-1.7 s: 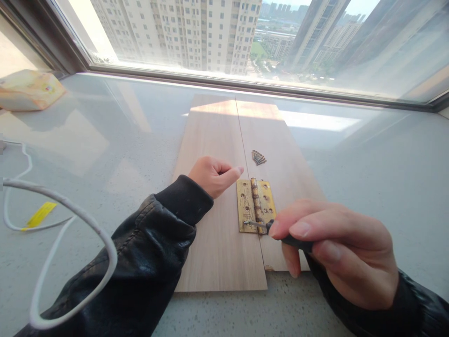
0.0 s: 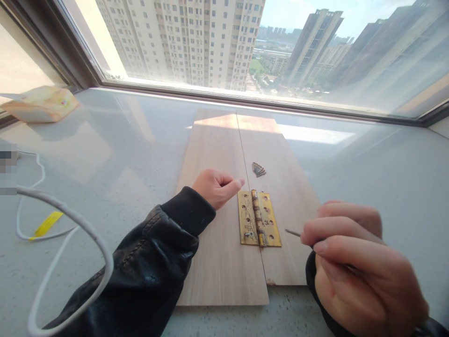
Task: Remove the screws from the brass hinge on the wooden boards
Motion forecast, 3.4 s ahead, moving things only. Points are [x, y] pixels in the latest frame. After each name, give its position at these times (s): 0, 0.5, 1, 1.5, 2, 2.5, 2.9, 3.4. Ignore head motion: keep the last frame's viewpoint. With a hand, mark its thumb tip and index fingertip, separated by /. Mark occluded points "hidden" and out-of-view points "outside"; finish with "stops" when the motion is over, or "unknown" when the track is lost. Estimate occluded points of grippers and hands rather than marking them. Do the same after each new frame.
black-handled screwdriver: [303, 237] hidden hidden hidden [282, 179] [285, 182] [313, 184] [287, 191]
small metal screw: [247, 235] [247, 233] [247, 231] [247, 228] [261, 177] stops
right hand: [311, 246]/[308, 252] [249, 229]/[264, 244] [255, 229]/[250, 233] [260, 230]/[251, 231] [270, 176]/[268, 178] [268, 179]/[273, 183] [312, 165]/[308, 164] [284, 174]/[287, 177]

